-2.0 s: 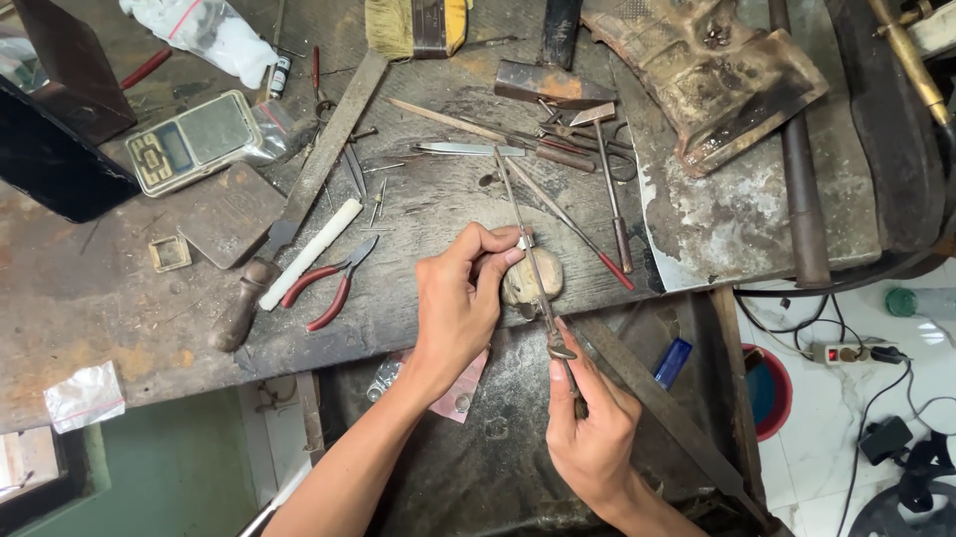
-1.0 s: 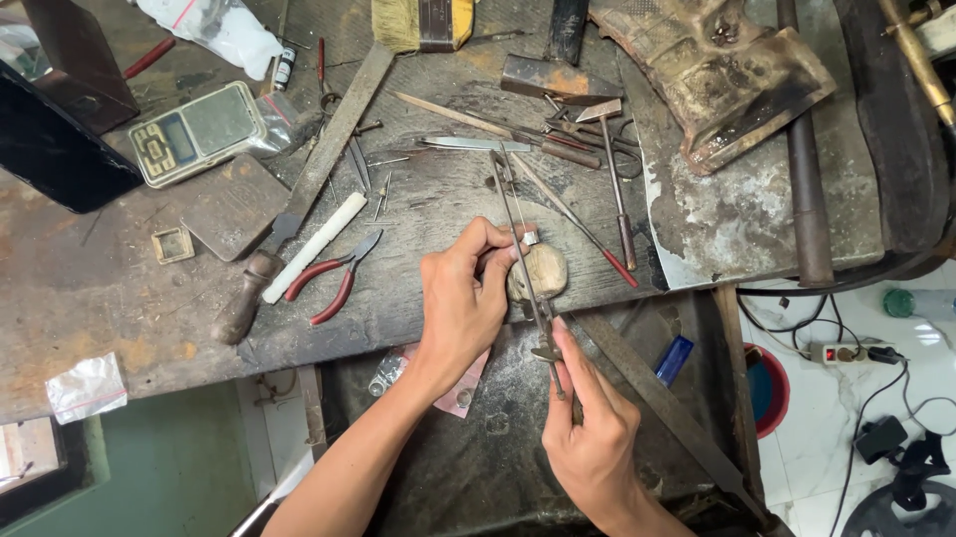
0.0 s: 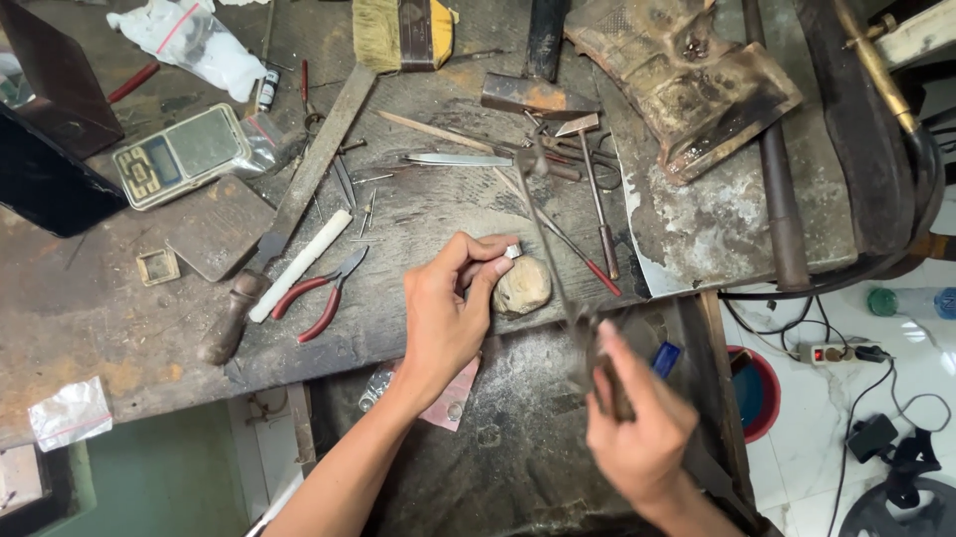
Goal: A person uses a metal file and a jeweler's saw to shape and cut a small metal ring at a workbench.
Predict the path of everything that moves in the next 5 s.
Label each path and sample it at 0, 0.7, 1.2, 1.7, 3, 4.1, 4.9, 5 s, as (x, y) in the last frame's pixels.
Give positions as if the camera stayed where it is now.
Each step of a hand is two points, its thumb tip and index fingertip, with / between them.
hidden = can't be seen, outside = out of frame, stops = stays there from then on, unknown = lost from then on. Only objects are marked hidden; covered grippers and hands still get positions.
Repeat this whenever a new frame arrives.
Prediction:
jeweler's saw with wooden handle: (575, 306) (622, 228) (625, 234) (624, 234) (625, 245) (616, 239) stops
small silver ring: (512, 251) (501, 250) (506, 256) (506, 249) (436, 282) stops
left hand: (504, 258)/(499, 268) (504, 259)/(495, 223) (517, 260)/(519, 239) (513, 260)/(500, 219) (501, 406)/(507, 396) (553, 375)/(592, 366) (540, 381)/(578, 373) (555, 382)/(580, 375)
right hand: (595, 363)/(611, 336) (648, 282)/(679, 256) (655, 296)/(698, 259) (660, 301)/(703, 263) (668, 325)/(709, 298) (583, 351)/(583, 342) (589, 362)/(572, 336) (593, 370)/(565, 344)

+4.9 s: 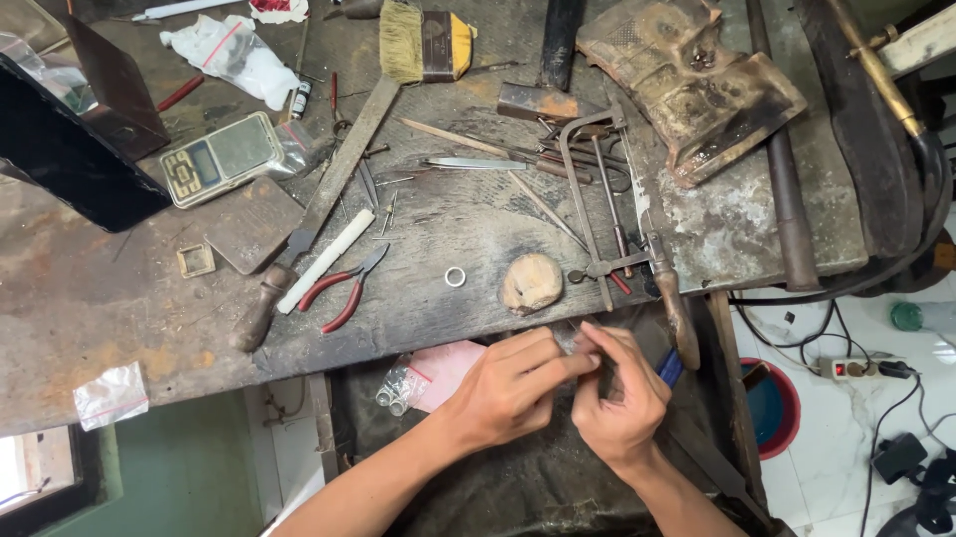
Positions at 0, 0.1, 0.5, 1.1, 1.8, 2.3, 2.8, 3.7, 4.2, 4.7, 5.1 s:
left hand: (554, 369)/(591, 361) (569, 368)/(593, 362) (575, 374)/(594, 365) (646, 487)/(628, 352) (646, 480)/(642, 403) (561, 396)/(536, 422) (567, 348)/(552, 311) (503, 313)/(548, 298) (525, 314)/(549, 295) (516, 326)/(547, 333) (531, 330)/(551, 334)
right hand: (602, 355)/(585, 328) (605, 364)/(579, 337) (602, 377)/(574, 362) (625, 394)/(644, 336) (615, 393)/(608, 356) (632, 362)/(600, 361) (607, 380)/(621, 425) (567, 350)/(564, 336) (568, 353)/(554, 342) (559, 378)/(545, 396) (558, 358)/(547, 357)

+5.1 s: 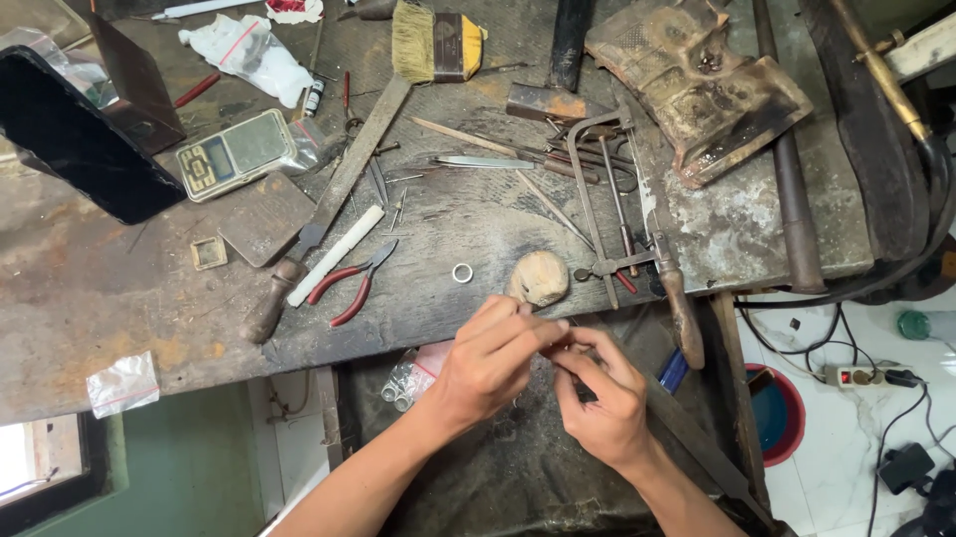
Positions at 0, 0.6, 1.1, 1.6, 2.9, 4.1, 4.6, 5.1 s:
jeweler's saw with wooden handle: (632, 234) (632, 234) (632, 234) (632, 234) (632, 234) (632, 234) (632, 234) (690, 154)
metal spring dividers: (369, 158) (369, 158) (369, 158) hidden (371, 127) (565, 358) (538, 345) (507, 302)
large flat file with wooden handle: (329, 207) (329, 207) (329, 207) (329, 207) (385, 91) (326, 209) stops
left hand: (533, 327)/(553, 332) (525, 314)/(547, 304) (521, 308)/(531, 309) (390, 148)/(387, 152) (363, 81)/(340, 99) (589, 364)/(553, 364) (568, 362)/(562, 334) (522, 319)/(516, 298)
right hand: (560, 357)/(550, 355) (562, 363)/(537, 371) (570, 364)/(549, 379) (578, 353)/(561, 355) (574, 353)/(555, 354) (561, 372)/(561, 373) (634, 309)/(683, 261) (724, 204)/(734, 161)

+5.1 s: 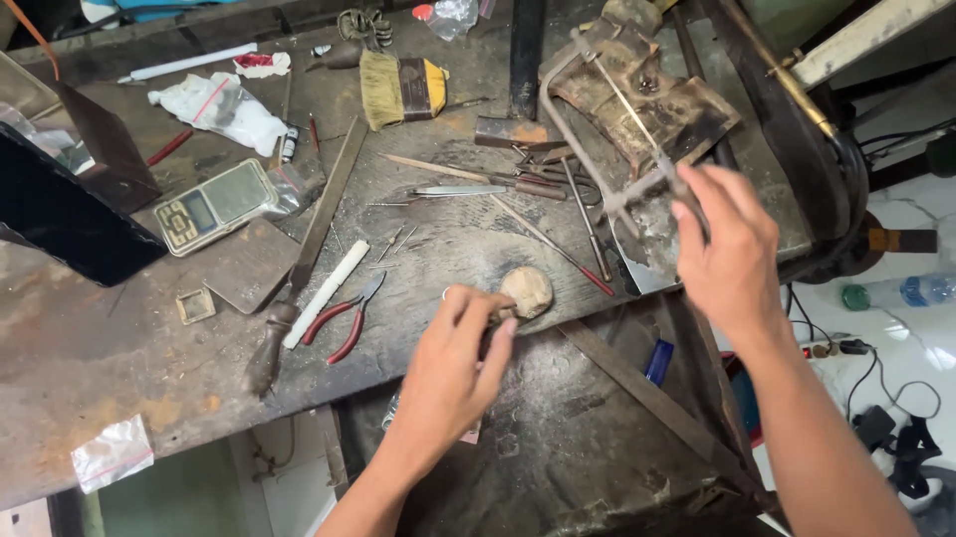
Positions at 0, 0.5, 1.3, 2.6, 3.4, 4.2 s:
jeweler's saw with wooden handle: (642, 164) (632, 144) stops
small silver ring: (448, 294) (452, 299) (447, 296) (397, 301) (368, 292) (331, 283)
yellow bristle brush: (402, 90) (402, 90) (391, 86) (508, 207) (454, 289) (417, 331)
metal spring dividers: (500, 313) (420, 299) hidden hidden hidden (324, 306)
left hand: (514, 329)/(506, 310) (458, 311)/(460, 296) (447, 303)/(446, 284) (399, 314)/(399, 288) (367, 301)/(365, 276) (343, 281)/(320, 261)
right hand: (678, 204)/(681, 167) (568, 270)/(564, 261) (387, 112)/(403, 56) (503, 264)/(489, 225) (484, 338)/(447, 299) (463, 338)/(448, 331)

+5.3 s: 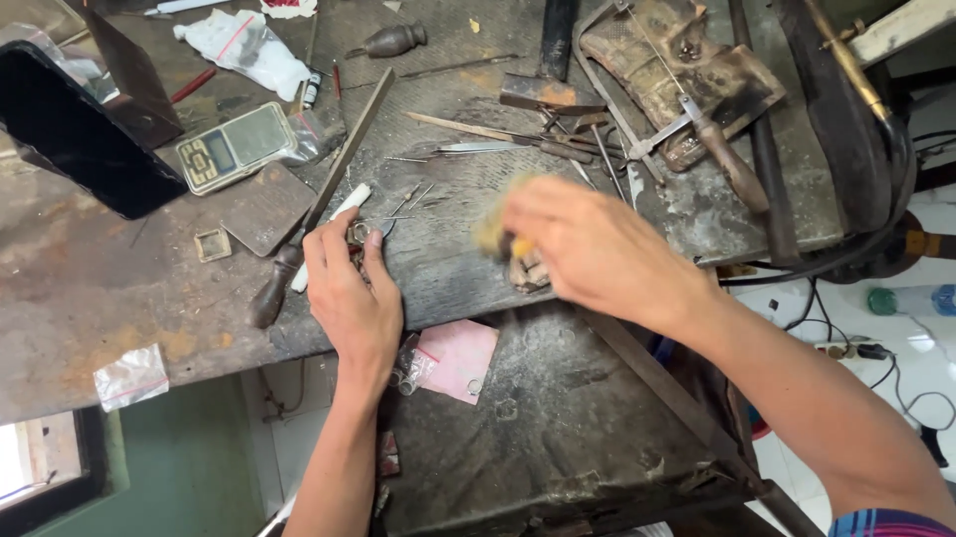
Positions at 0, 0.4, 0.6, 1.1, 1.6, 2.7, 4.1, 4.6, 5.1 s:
small silver ring: (358, 233) (360, 232) (365, 229) (366, 231) (364, 230) (366, 232) (492, 279) (477, 249) (538, 239)
yellow bristle brush: (508, 234) (535, 276) (536, 269) (587, 302) (561, 205) (463, 333) (571, 212) (470, 125) (470, 125)
metal spring dividers: (358, 260) (359, 257) (362, 256) (363, 257) (359, 256) (354, 255) (471, 315) (470, 299) (532, 289)
left hand: (370, 231)/(354, 213) (374, 231)/(357, 212) (375, 231)/(358, 212) (372, 235)/(360, 212) (370, 236)/(359, 215) (377, 227)/(365, 223) (493, 284)/(493, 260) (468, 250)/(480, 236) (540, 242)/(539, 219)
right hand: (556, 246)/(519, 246) (592, 283)/(541, 290) (590, 281)/(536, 287) (623, 308)/(579, 294) (576, 239)/(564, 210) (509, 327)/(486, 318) (572, 237)/(592, 217) (523, 210)/(537, 181) (543, 317)/(546, 312)

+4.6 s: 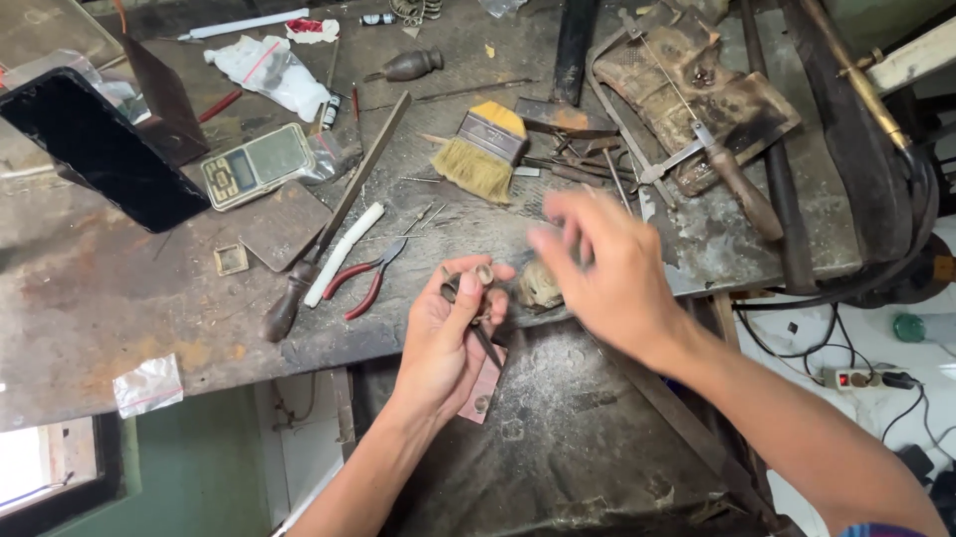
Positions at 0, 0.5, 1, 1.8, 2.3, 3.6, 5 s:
small silver ring: (484, 274) (544, 268) (536, 232) (536, 234) (543, 243) (521, 240) (521, 240)
metal spring dividers: (475, 324) (537, 316) (627, 270) (620, 221) (622, 244) (599, 272) (595, 268)
left hand: (475, 276)/(487, 262) (545, 271)/(545, 247) (521, 226)/(535, 211) (539, 243)/(537, 205) (550, 249)/(544, 218) (568, 300)/(581, 315) (569, 294)/(575, 319)
right hand: (529, 238)/(544, 210) (548, 343)/(551, 339) (599, 277)/(595, 268) (611, 223)/(594, 212) (600, 247)/(606, 236) (598, 282)/(592, 280) (613, 270)/(603, 291)

